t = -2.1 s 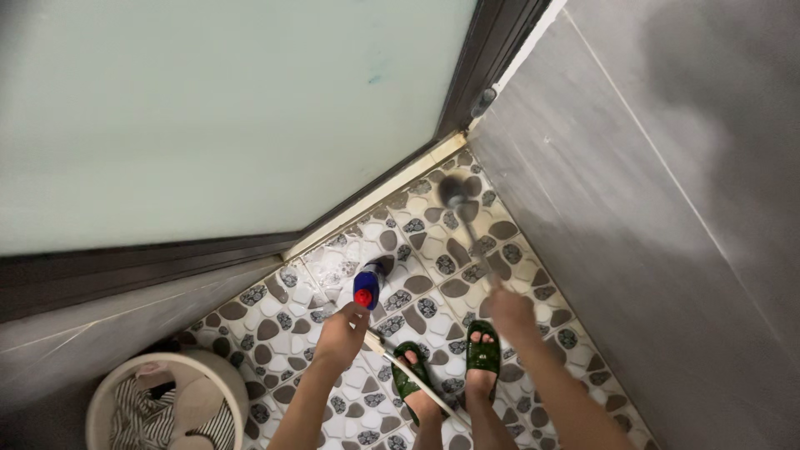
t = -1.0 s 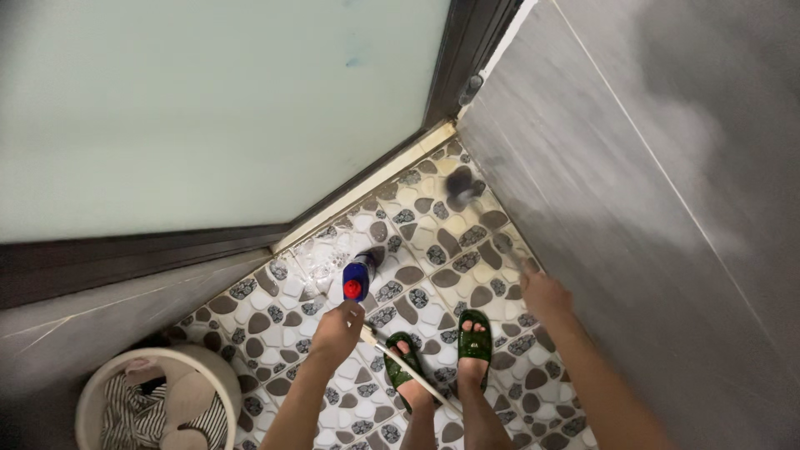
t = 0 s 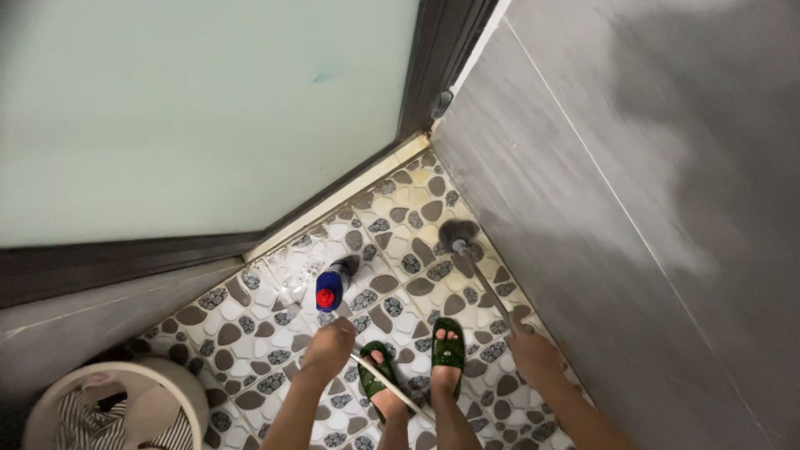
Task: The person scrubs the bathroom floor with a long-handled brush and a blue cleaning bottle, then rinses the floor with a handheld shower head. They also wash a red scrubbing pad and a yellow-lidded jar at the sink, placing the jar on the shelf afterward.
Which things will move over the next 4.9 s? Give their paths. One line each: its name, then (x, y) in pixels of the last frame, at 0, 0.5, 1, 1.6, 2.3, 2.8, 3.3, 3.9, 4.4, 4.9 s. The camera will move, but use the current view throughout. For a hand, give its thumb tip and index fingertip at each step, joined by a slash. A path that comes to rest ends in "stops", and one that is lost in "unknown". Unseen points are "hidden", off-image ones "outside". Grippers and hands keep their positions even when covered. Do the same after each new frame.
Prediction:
long-handled scrub brush: (484, 279) (456, 189) (517, 291) (492, 242) (412, 219) (393, 228) (458, 186) (481, 239) (467, 206) (488, 246)
left hand: (350, 330)/(350, 331) (351, 322)/(351, 321) (370, 330)/(370, 328) (373, 336)/(372, 334) (361, 324)/(361, 322) (339, 333)/(338, 331) (362, 328)/(363, 328) (355, 327)/(355, 326) (361, 326)/(360, 324) (382, 345)/(381, 344)
right hand: (510, 340)/(514, 314) (478, 232)/(477, 216) (544, 353)/(546, 325) (512, 295)/(516, 274) (428, 269)/(433, 258) (432, 256)/(441, 255) (478, 229)/(483, 217) (498, 289)/(505, 277) (489, 249)/(491, 237) (505, 287)/(508, 274)

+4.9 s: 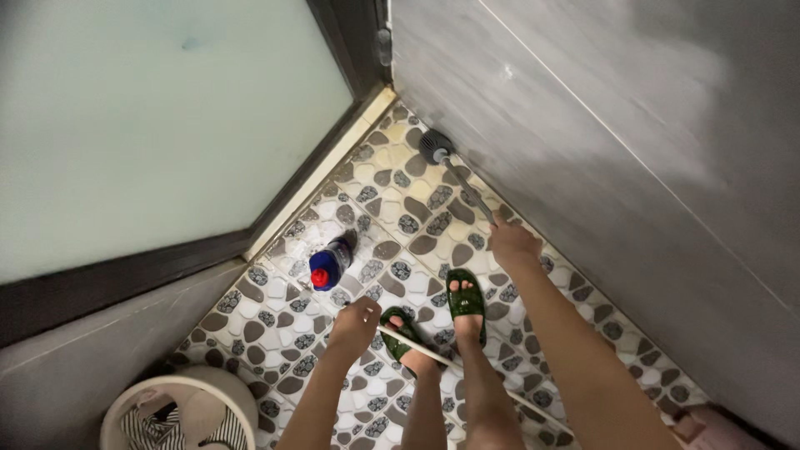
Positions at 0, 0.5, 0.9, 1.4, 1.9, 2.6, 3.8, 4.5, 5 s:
long-handled scrub brush: (466, 186) (537, 257) (554, 274) (533, 237) (540, 256) (492, 231) (568, 270) (540, 231) (609, 297)
left hand: (375, 311)/(375, 309) (378, 327)/(375, 325) (386, 342)/(384, 339) (435, 344)/(432, 342) (438, 350)/(435, 349) (454, 345)/(449, 346) (459, 361)/(454, 357) (468, 375)/(464, 373) (488, 382)/(482, 378)
right hand: (492, 224)/(495, 209) (571, 307)/(574, 288) (590, 333)/(595, 311) (571, 284)/(569, 265) (581, 308)/(579, 285) (526, 269)/(522, 249) (610, 321)/(604, 302) (577, 272)/(569, 252) (662, 348)/(645, 323)

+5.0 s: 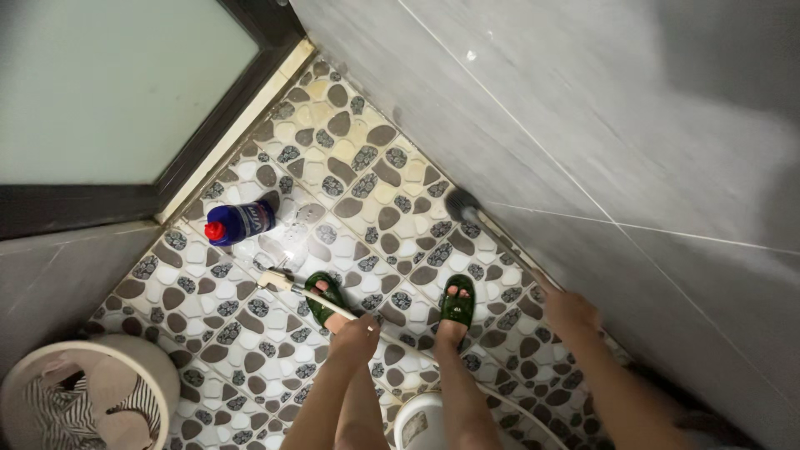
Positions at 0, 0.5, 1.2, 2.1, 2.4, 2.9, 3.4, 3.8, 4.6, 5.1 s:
long-handled scrub brush: (505, 245) (499, 245) (482, 245) (475, 222) (526, 276) (546, 318) (530, 319) (558, 348) (534, 316) (609, 400)
left hand: (377, 330)/(374, 327) (389, 323)/(388, 322) (399, 340)/(396, 335) (365, 333)/(362, 327) (380, 324)/(376, 320) (398, 320)/(394, 317) (405, 326)/(399, 321) (462, 311)/(459, 304) (458, 320)/(452, 313) (447, 323)/(441, 317)
right hand: (549, 293)/(537, 270) (527, 294)/(525, 272) (527, 299)/(511, 269) (507, 275)/(498, 247) (571, 344)/(557, 304) (555, 386)/(559, 358) (520, 360)/(513, 349) (550, 395)/(540, 386) (524, 357)/(516, 352) (591, 429)/(592, 425)

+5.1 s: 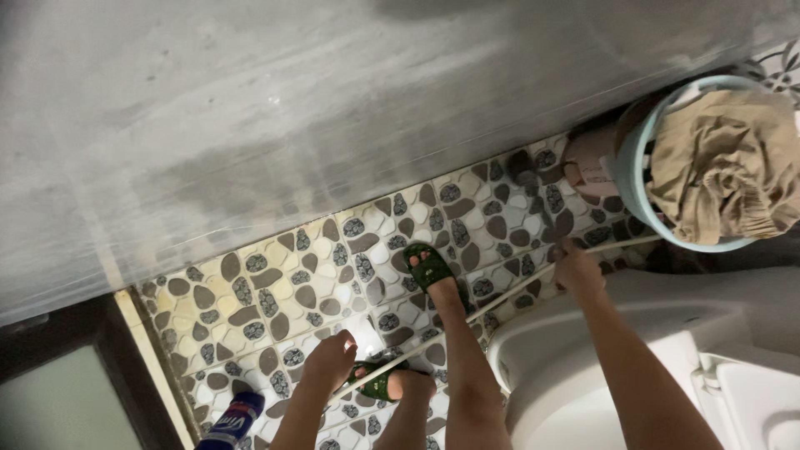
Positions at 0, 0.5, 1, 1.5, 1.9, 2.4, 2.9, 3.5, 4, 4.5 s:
long-handled scrub brush: (544, 211) (421, 253) (427, 266) (401, 248) (305, 294) (172, 354) (140, 421) (150, 398) (146, 448) outside
blue cleaner bottle with red nozzle: (232, 423) (232, 423) (232, 423) (232, 423) (232, 423) (232, 423) (232, 423) (229, 434) (240, 441) outside
left hand: (353, 348)/(350, 346) (340, 349)/(339, 346) (313, 367)/(311, 364) (313, 413)/(316, 405) outside outside outside outside outside outside
right hand: (557, 248)/(561, 240) (446, 304)/(452, 273) (485, 308)/(468, 277) (448, 282)/(448, 262) (357, 305)/(349, 284) (209, 352)/(206, 332) (165, 402)/(158, 388) (160, 369)/(152, 365) (138, 417)/(135, 414) outside

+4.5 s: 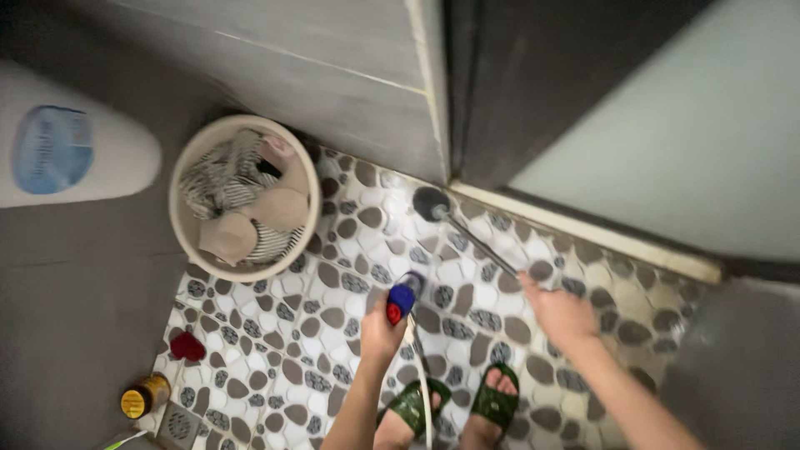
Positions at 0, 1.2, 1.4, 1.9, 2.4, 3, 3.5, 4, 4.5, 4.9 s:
long-handled scrub brush: (478, 241) (436, 230) (394, 212) (512, 257) (467, 250) (594, 290) (740, 378) (530, 327) (581, 355) (579, 361)
blue cleaner bottle with red nozzle: (402, 297) (380, 295) stops
left hand: (404, 315)/(388, 289) (393, 356)/(394, 338) (364, 343)/(363, 324) (356, 354)/(358, 338) (389, 349)/(393, 331) (394, 351)/(399, 335) (436, 362)/(441, 348) (408, 381)/(414, 365) (434, 309)/(432, 291) (442, 264)/(426, 250)
right hand: (529, 299)/(520, 273) (480, 279)/(475, 257) (432, 244)/(425, 229) (566, 306)/(565, 286) (508, 306)/(506, 283) (649, 355)/(644, 328) outside/(768, 445) (551, 402)/(557, 375) outside/(623, 423) outside/(607, 435)

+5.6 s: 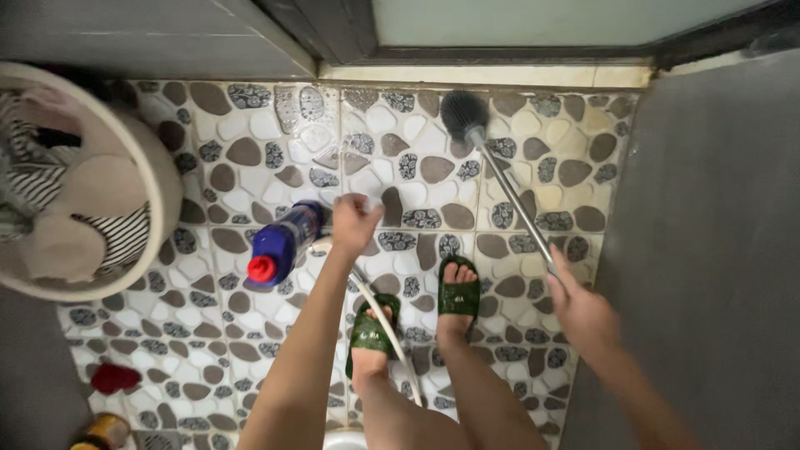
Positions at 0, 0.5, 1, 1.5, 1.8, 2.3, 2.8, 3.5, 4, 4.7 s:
long-handled scrub brush: (510, 194) (485, 191) (460, 184) (428, 160) (423, 160) (425, 161) (429, 166) (435, 164) (436, 157) (422, 155)
clear plastic bottle cap: (370, 206) (307, 286) (203, 317) (217, 295) (233, 285) hidden hidden hidden hidden hidden
left hand: (380, 209)/(363, 201) (330, 298)/(303, 272) (230, 310)/(187, 313) (244, 293)/(208, 290) (255, 294)/(224, 280) (263, 279)/(243, 270) (273, 272)/(247, 253) (264, 257)/(261, 252) (271, 263)/(258, 250) (269, 258)/(272, 253)
right hand: (552, 285)/(558, 252) (544, 282)/(547, 251) (520, 226)/(530, 190) (478, 175)/(481, 157) (479, 174)/(487, 160) (478, 180)/(482, 160) (495, 185)/(498, 166) (496, 183)/(507, 165) (497, 173)/(509, 160) (481, 165)/(499, 158)

